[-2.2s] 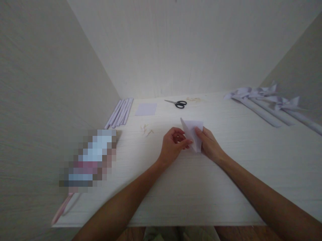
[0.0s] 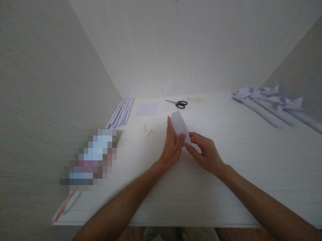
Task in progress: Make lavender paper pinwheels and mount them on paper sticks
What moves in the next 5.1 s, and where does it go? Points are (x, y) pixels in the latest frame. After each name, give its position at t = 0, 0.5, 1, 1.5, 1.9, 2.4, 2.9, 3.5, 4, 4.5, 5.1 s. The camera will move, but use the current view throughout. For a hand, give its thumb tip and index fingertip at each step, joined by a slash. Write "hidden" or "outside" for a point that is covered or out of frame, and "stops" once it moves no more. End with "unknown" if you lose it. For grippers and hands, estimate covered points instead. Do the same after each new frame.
lavender paper sheet: (180, 127) (185, 128) (184, 131) (188, 133) (183, 130) (183, 132) (187, 135) (191, 140) (189, 139) (183, 135) (182, 134)
left hand: (183, 132)/(170, 117) (190, 138)/(183, 122) (192, 139)/(185, 126) (193, 138)/(188, 132) (185, 132)/(181, 135) (186, 136)/(178, 130) (194, 142)/(182, 132) (199, 147)/(185, 133) (182, 133)/(177, 135) (173, 126)/(172, 127) (168, 124)/(172, 123)
right hand: (186, 145)/(184, 148) (187, 147)/(187, 148) (185, 141)/(186, 144) (198, 130)/(196, 134) (192, 135)/(193, 135) (185, 143)/(190, 140) (188, 131)/(193, 135) (189, 133)/(191, 134) (194, 129)/(195, 130) (193, 130)/(194, 128) (193, 130)/(193, 128)

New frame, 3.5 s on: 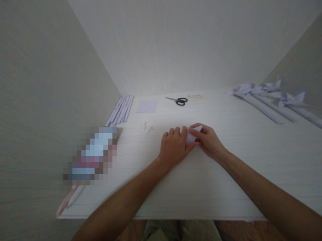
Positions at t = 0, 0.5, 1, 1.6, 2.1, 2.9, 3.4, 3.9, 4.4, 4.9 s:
lavender paper sheet: (191, 136) (189, 135) (183, 131) (181, 130) (182, 130) (182, 131) (182, 131) (181, 132) (183, 131) (181, 129)
left hand: (199, 143)/(185, 129) (182, 130)/(177, 131) (173, 122)/(172, 124) (168, 120)/(172, 120) (168, 121)/(170, 120) (168, 120)/(170, 120) (168, 121)/(169, 122) (165, 121)/(169, 122) (168, 121)/(173, 121) (167, 120)/(171, 121)
right hand: (189, 129)/(190, 130) (194, 125)/(195, 126) (193, 126)/(194, 125) (193, 126)/(193, 124) (192, 127)/(193, 125) (192, 127)/(193, 125) (192, 127)/(193, 125) (192, 127)/(193, 125) (193, 126)/(194, 125) (198, 128)/(199, 118)

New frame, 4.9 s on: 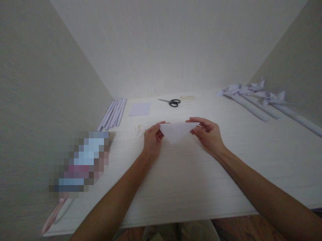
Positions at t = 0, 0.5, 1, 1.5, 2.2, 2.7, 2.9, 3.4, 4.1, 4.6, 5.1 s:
lavender paper sheet: (175, 131) (179, 130) (182, 128) (183, 128) (182, 127) (182, 127) (183, 127) (183, 129) (181, 129) (180, 131) (179, 132)
right hand: (190, 129)/(191, 119) (195, 122)/(193, 119) (199, 118)/(196, 118) (200, 118)/(197, 118) (200, 118)/(197, 118) (200, 118)/(197, 119) (200, 118)/(197, 119) (198, 119)/(194, 122) (197, 119)/(195, 122) (196, 120)/(194, 122) (194, 121)/(194, 125)

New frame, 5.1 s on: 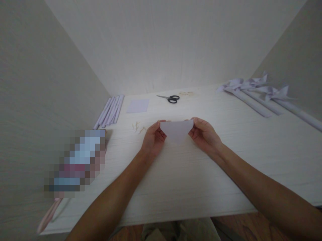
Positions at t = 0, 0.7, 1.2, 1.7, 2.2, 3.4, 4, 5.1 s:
lavender paper sheet: (177, 129) (176, 129) (178, 130) (180, 131) (188, 130) (186, 139) (186, 142) (198, 132)
left hand: (160, 121)/(164, 122) (158, 120)/(163, 121) (161, 121)/(166, 122) (165, 124)/(168, 127) (173, 128)/(173, 134) (182, 134)/(180, 141) (183, 135)/(181, 141) (175, 131)/(175, 135)
right hand: (193, 118)/(193, 122) (190, 119)/(190, 122) (190, 118)/(189, 122) (192, 117)/(194, 122) (199, 112)/(201, 118) (188, 122)/(189, 123) (188, 122)/(191, 129) (203, 110)/(206, 118)

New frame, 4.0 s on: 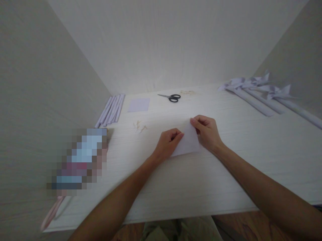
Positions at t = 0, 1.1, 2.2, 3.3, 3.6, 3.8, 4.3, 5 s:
lavender paper sheet: (187, 141) (199, 131) (191, 136) (190, 138) (189, 140) (188, 142) (199, 129) (188, 135)
left hand: (184, 134)/(181, 140) (176, 130)/(176, 135) (178, 132)/(175, 136) (181, 132)/(179, 135) (180, 131)/(180, 134) (183, 132)/(180, 139) stops
right hand: (189, 121)/(192, 128) (204, 109)/(208, 117) (196, 115)/(200, 122) (194, 117)/(197, 123) (192, 118)/(195, 125) (190, 120)/(194, 128) (207, 108)/(210, 117) (190, 119)/(193, 126)

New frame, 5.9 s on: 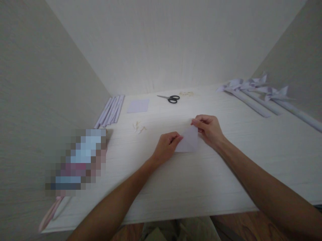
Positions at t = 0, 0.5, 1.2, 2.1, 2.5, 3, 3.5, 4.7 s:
lavender paper sheet: (189, 141) (193, 130) (197, 114) (161, 118) (162, 117) (162, 119) (161, 119) (168, 114)
black-handled scissors: (170, 98) (170, 98) (170, 98) (170, 98) (167, 98) (167, 99) (171, 92) (199, 143)
left hand: (182, 136)/(179, 145) (176, 130)/(175, 139) (157, 121)/(163, 130) (164, 121)/(170, 119) (166, 122)/(171, 120) (165, 121)/(171, 121) (165, 122)/(170, 120) (173, 121)/(175, 122)
right hand: (190, 121)/(193, 125) (202, 112)/(208, 120) (213, 106)/(216, 113) (178, 116)/(182, 125) (174, 97)/(173, 98) (172, 101)/(172, 100) (171, 96)/(171, 100) (198, 148)/(207, 155)

